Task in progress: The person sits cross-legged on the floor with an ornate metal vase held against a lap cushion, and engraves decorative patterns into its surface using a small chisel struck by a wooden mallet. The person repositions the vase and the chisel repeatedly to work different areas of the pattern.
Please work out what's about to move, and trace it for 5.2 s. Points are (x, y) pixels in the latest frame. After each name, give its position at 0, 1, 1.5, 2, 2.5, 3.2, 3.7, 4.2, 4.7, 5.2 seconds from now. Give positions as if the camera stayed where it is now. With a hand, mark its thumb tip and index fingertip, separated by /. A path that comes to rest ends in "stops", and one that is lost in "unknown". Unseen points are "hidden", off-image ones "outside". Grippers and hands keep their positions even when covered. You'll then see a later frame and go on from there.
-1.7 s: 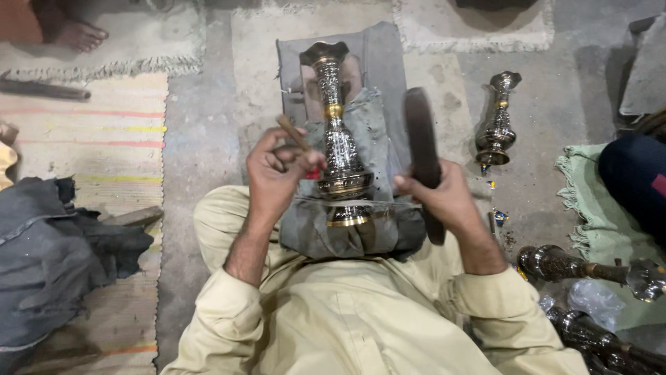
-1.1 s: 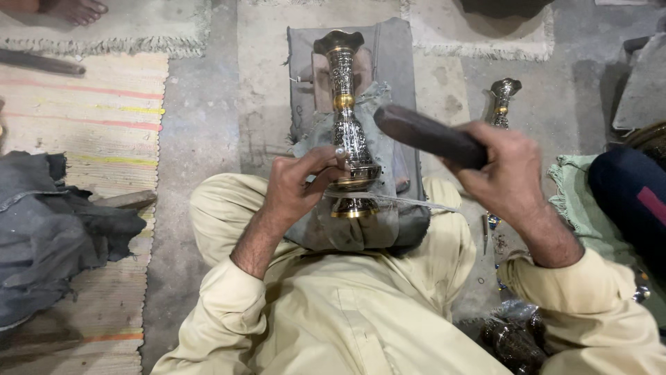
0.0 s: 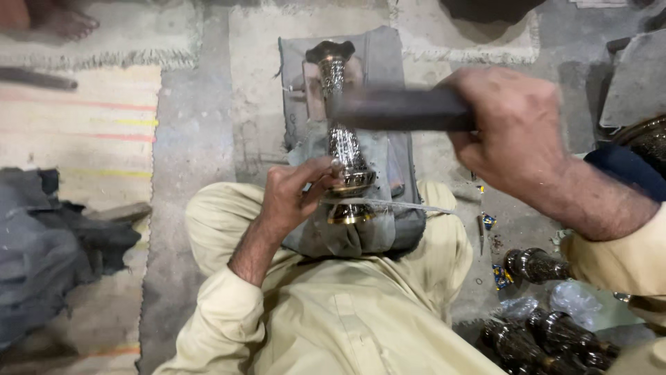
dark wooden mallet stick: (442, 109) (465, 111) (461, 130) (456, 125) (476, 126) (471, 130) (476, 123) (457, 125) (468, 139) (464, 133)
small chisel: (336, 172) (328, 157) (341, 157) (340, 169) (331, 172) (334, 173) (329, 157) (342, 164) (337, 173) (347, 170)
left hand: (332, 178)/(334, 162) (328, 167)/(328, 144) (341, 176)/(340, 151) (338, 181)/(338, 158) (339, 178)/(339, 160) (334, 176)/(341, 160) (330, 166)/(332, 144) (340, 177)/(343, 155) (337, 178)/(342, 155) (337, 180)/(343, 161)
right hand: (456, 117)/(448, 103) (461, 117)/(443, 96) (455, 144)/(449, 118) (460, 127)/(447, 111) (464, 132)/(453, 117) (466, 135)/(460, 115) (472, 126)/(461, 114) (462, 134)/(455, 116) (464, 139)/(452, 121) (466, 131)/(460, 120)

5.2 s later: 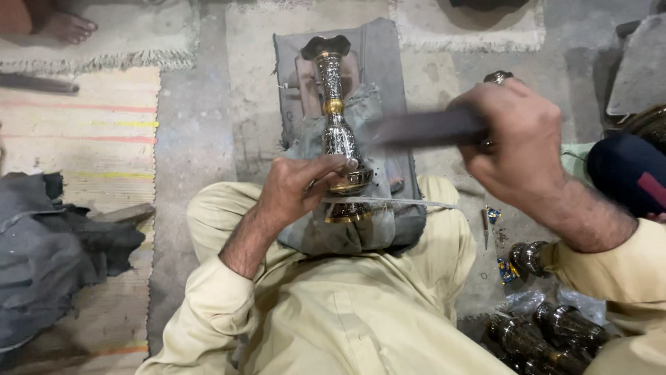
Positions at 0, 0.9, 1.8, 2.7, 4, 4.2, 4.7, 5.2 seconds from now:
dark wooden mallet stick: (463, 126) (477, 122) (461, 135) (472, 140) (450, 142) (467, 138) (476, 148) (464, 149)
small chisel: (347, 167) (338, 156) (347, 166) (348, 171) (353, 158) (354, 162) (349, 166) (358, 170)
left hand: (337, 177)/(342, 158) (337, 171)/(338, 149) (344, 181)/(350, 155) (342, 180)/(346, 161) (346, 173)/(350, 151) (351, 178)/(353, 153) (347, 180)/(355, 154) (347, 181)/(360, 157)
right hand: (466, 124)/(459, 113) (472, 126)/(469, 108) (468, 138)/(457, 121) (472, 138)/(467, 120) (459, 155)/(454, 134) (463, 145)/(464, 128) (480, 157)/(466, 133) (475, 153)/(468, 129)

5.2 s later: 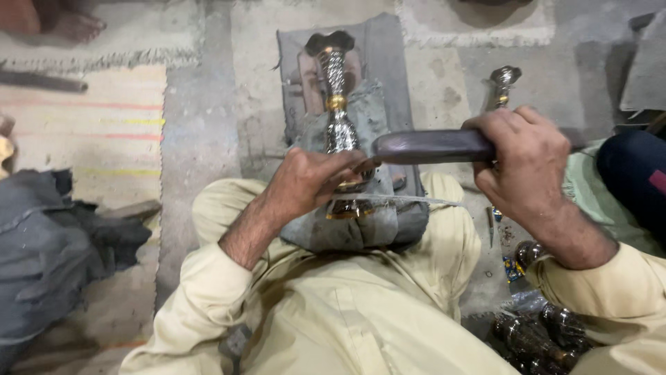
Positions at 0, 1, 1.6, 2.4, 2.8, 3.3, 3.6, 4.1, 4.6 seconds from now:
dark wooden mallet stick: (468, 145) (501, 127) (443, 186) (483, 152) (502, 134) (490, 157) (486, 156) (488, 147) (496, 138)
small chisel: (361, 167) (361, 152) (342, 150) (366, 162) (370, 165) (367, 167) (370, 168) (359, 149) (373, 162)
left hand: (350, 178)/(364, 153) (352, 168)/(360, 144) (353, 167)/(354, 141) (355, 176)/(363, 151) (359, 179)/(367, 154) (354, 182)/(369, 153) (358, 179)/(371, 158) (355, 167)/(361, 140) (369, 177)/(371, 153)
right hand: (479, 149)/(473, 125) (489, 140)/(496, 121) (426, 200)/(422, 183) (478, 151)/(476, 132) (478, 151)/(483, 134) (491, 161)/(489, 143) (494, 165)/(494, 141) (493, 161)/(485, 137) (468, 160)/(475, 145)

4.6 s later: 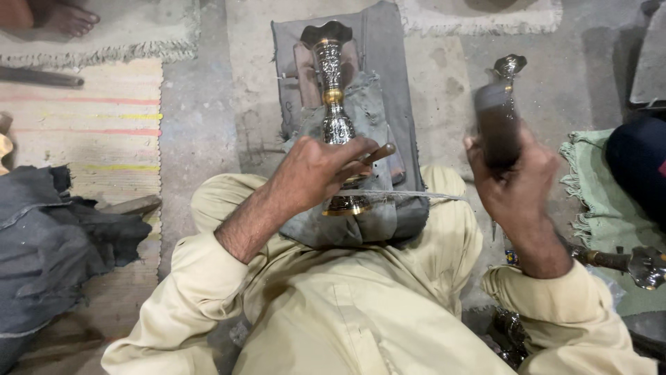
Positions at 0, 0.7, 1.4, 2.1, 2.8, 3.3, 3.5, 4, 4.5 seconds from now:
ornate engraved metal vase: (336, 119) (336, 119) (336, 119) (336, 119) (336, 119) (336, 119) (328, 93) stops
dark wooden mallet stick: (498, 130) (475, 151) (473, 152) (484, 146) (385, 186) (410, 204) (481, 195) (459, 204) (436, 198)
small chisel: (373, 156) (372, 158) (372, 161) (364, 151) (359, 194) (298, 186) (260, 169) (274, 161) (390, 176)
thin grey cord: (393, 194) (393, 194) (393, 194) (393, 194) (425, 195) (384, 189) (379, 190) (372, 190) (404, 189)
left hand: (369, 171)/(370, 147) (363, 172)/(369, 149) (358, 176)/(369, 151) (359, 166)/(364, 140) (370, 195)/(363, 185) (320, 186)/(314, 181) (275, 180)/(265, 167) (287, 177)/(278, 156) (392, 180)/(397, 164)
right hand: (470, 154)/(477, 138) (477, 161)/(479, 137) (479, 160)/(483, 136) (488, 151)/(485, 132) (369, 211)/(373, 197) (386, 214)/(395, 212) (470, 199)/(464, 189) (443, 201)/(440, 201) (411, 197)/(415, 193)

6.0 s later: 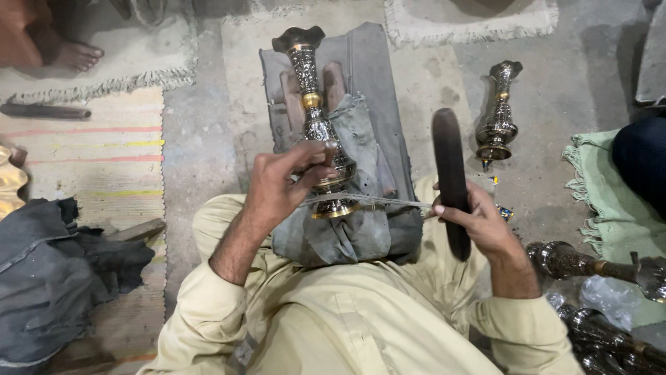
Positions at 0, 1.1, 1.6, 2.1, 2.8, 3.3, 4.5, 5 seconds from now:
dark wooden mallet stick: (452, 183) (469, 118) (475, 129) (466, 133) (483, 129) (485, 117) (482, 130) (482, 120)
small chisel: (321, 158) (352, 157) (345, 160) (355, 161) (337, 144) (352, 160) (357, 161) (350, 151)
thin grey cord: (371, 199) (390, 201) stops
left hand: (329, 170)/(326, 144) (349, 170)/(349, 145) (349, 174)/(354, 147) (346, 178)/(351, 149) (339, 159)/(339, 134) (349, 174)/(350, 149) (351, 175)/(355, 152) (347, 166)/(350, 141)
right hand: (435, 208)/(437, 188) (481, 128)/(473, 108) (481, 137)/(470, 115) (475, 133)/(470, 114) (483, 150)/(472, 119) (464, 127)/(484, 115) (468, 142)/(480, 124) (482, 138)/(488, 114)

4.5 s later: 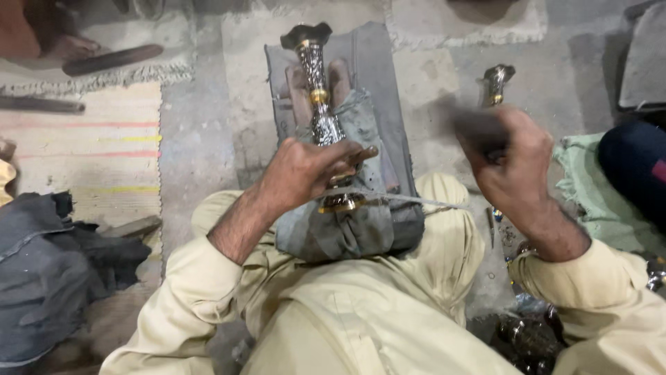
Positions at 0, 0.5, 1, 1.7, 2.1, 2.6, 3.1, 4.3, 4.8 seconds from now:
dark wooden mallet stick: (481, 127) (481, 118) (471, 140) (466, 142) (485, 124) (472, 147) (472, 139) (482, 137) (513, 119)
small chisel: (358, 157) (351, 147) (351, 143) (355, 156) (360, 154) (358, 156) (347, 142) (366, 153) (369, 154)
left hand: (351, 171)/(356, 148) (348, 163)/(352, 137) (352, 161)/(355, 137) (354, 168)/(354, 142) (354, 169)/(355, 145) (353, 170)/(355, 146) (347, 159)/(349, 132) (360, 168)/(365, 142) (356, 170)/(367, 144)
right hand: (467, 139)/(479, 122) (480, 135)/(487, 112) (471, 149)/(466, 130) (472, 146)/(462, 128) (465, 137)/(476, 131) (477, 143)/(468, 130) (477, 147)/(468, 127) (459, 139)/(471, 127) (468, 143)/(475, 138)

